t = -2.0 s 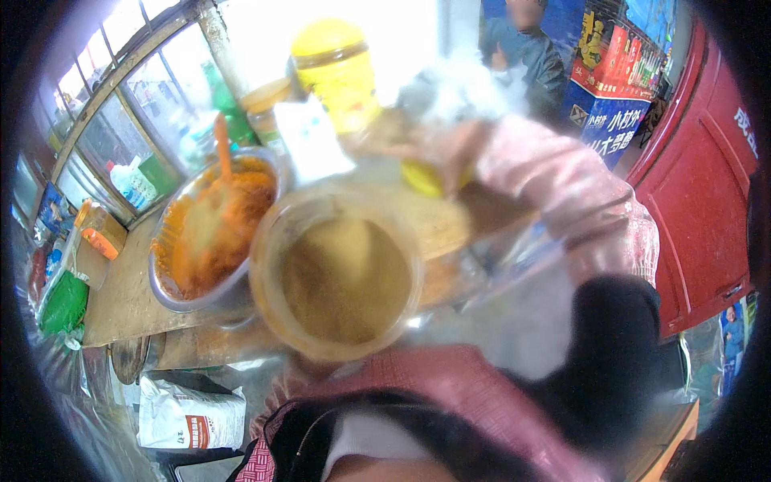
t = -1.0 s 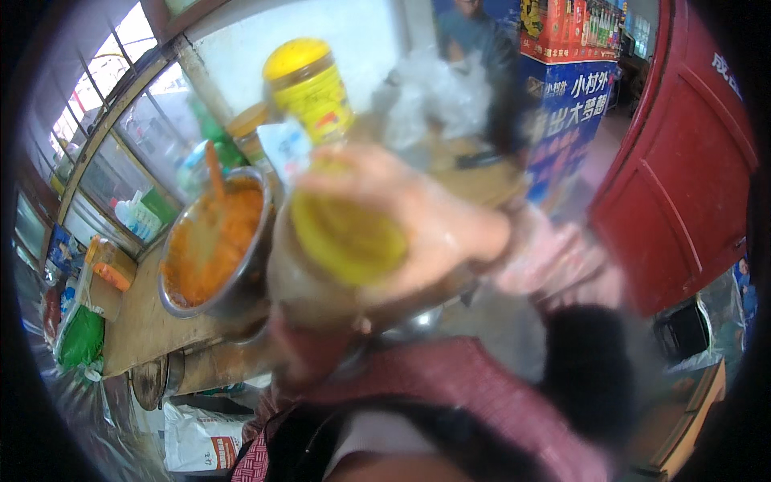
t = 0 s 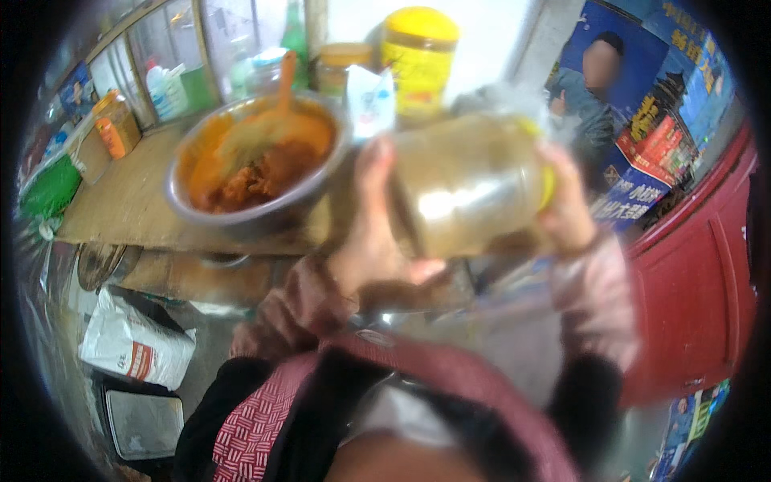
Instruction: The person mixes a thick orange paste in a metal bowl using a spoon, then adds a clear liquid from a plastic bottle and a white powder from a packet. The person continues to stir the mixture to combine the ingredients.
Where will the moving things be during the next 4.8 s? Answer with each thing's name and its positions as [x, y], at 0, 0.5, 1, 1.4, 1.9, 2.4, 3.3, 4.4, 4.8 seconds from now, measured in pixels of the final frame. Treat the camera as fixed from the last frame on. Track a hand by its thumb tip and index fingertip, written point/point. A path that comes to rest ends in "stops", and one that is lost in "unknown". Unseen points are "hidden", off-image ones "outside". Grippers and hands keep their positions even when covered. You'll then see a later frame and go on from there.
clear plastic jar of brown powder: [464, 184] [429, 161] [448, 134] [445, 101] [439, 95] stops
yellow jar lid: [538, 166] [543, 161] [537, 109] [506, 89] [467, 68] stops
white and blue powder packet: [370, 104] [370, 104] [370, 104] [370, 104] [383, 80] [264, 75] [183, 65] [232, 57] [306, 54]
left hand: [444, 270]/[382, 139] [363, 164]/[425, 165] [435, 247]/[377, 142] [348, 275]/[326, 218] [307, 279]/[314, 264] [231, 33]/[239, 35] [126, 68]/[132, 61] outside [90, 46]/[109, 33]
right hand: [540, 144]/[509, 129] [548, 226]/[547, 103] [536, 110]/[515, 77] [439, 63]/[459, 47] [419, 88]/[429, 89] [326, 57]/[344, 55] outside [273, 44]/[301, 9] [353, 34]/[353, 27]

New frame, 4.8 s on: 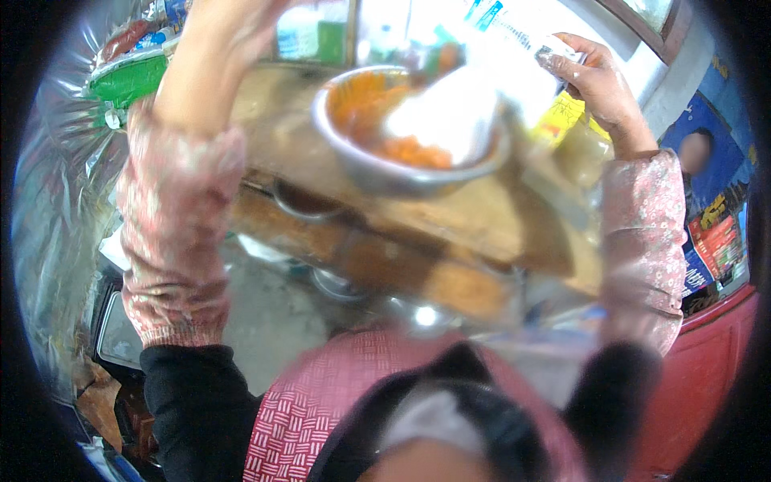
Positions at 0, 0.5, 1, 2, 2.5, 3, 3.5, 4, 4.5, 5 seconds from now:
white and blue powder packet: [512, 58] [480, 36] [490, 37] [488, 19] [474, 51] [520, 97] [544, 126] [542, 137] stops
left hand: outside [197, 161]/[202, 153] [231, 155]/[231, 146] [399, 31]/[391, 36] [472, 46]/[458, 40] [227, 66]/[221, 48] [222, 126]/[222, 114] [263, 219]/[260, 208] [332, 246]/[331, 238] [356, 311]/[353, 296]
right hand: [546, 60]/[541, 51] [523, 21]/[516, 17] [527, 28]/[520, 23] [521, 36]/[517, 28] [521, 46]/[513, 44] [578, 88]/[572, 79] [542, 150]/[553, 145] [504, 322]/[503, 322] [478, 263]/[474, 273] [480, 277]/[472, 284]

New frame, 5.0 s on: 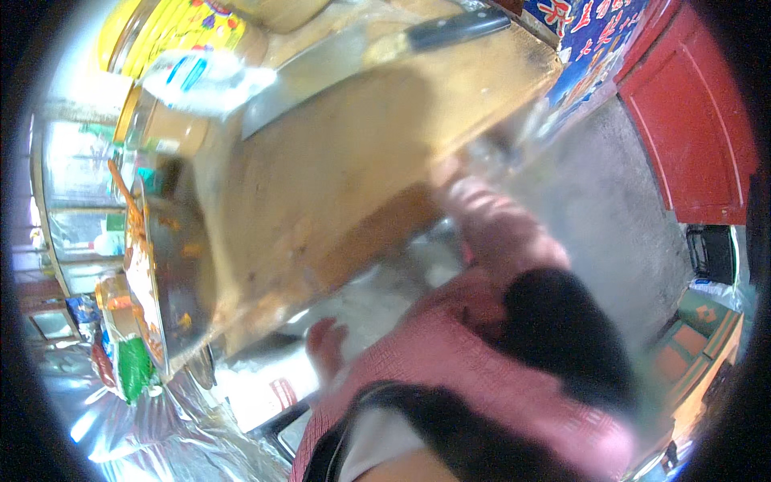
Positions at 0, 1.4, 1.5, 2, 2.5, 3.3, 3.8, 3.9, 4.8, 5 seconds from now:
small metal oil bowl: hidden [230, 412] [193, 420] [91, 348] [69, 308] [58, 321] [56, 304] [59, 290] [66, 252] [62, 271]
metal ladle: hidden [200, 434] [157, 435] [58, 346] [51, 292] [54, 303] [56, 302] [57, 299] [67, 308] [68, 309]
left hand: [339, 331]/[331, 319] [269, 436]/[266, 429] [228, 441]/[226, 433] [111, 372]/[108, 356] [91, 328]/[91, 324] [64, 341]/[65, 330] [66, 328]/[65, 315] [64, 317]/[65, 309] [68, 290]/[68, 276] [66, 311]/[63, 293]
right hand: [427, 156]/[430, 167] [193, 409]/[199, 408] [140, 406]/[143, 403] [32, 282]/[32, 276] [40, 209]/[41, 205] [31, 206]/[35, 204] [37, 206]/[40, 207] [39, 206]/[43, 206] [58, 225]/[60, 220] [63, 231]/[66, 231]

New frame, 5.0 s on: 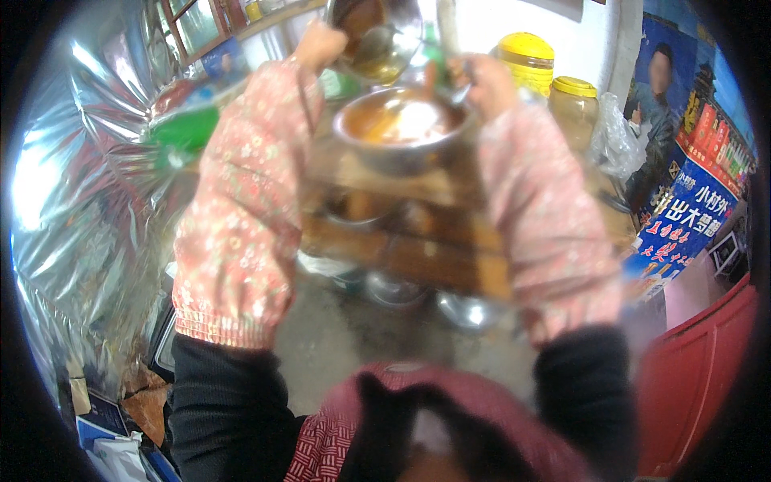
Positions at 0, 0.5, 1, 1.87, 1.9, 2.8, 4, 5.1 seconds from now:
small metal oil bowl: [373, 36] [367, 31] [346, 32] [238, 198] [230, 220] [332, 288] [522, 271] hidden
metal ladle: [376, 46] [391, 56] [395, 31] [244, 222] [240, 240] [322, 313] [519, 284] hidden
left hand: [339, 39]/[344, 34] [332, 41]/[336, 35] [336, 60]/[343, 60] [240, 221]/[250, 208] [238, 241]/[245, 227] [331, 324]/[337, 320] [367, 259]/[373, 256] [310, 126]/[330, 131]
right hand: [463, 56]/[455, 56] [482, 63]/[478, 63] [485, 50]/[479, 49] [566, 133]/[561, 133] [547, 141]/[542, 145] [417, 336]/[417, 339] unknown

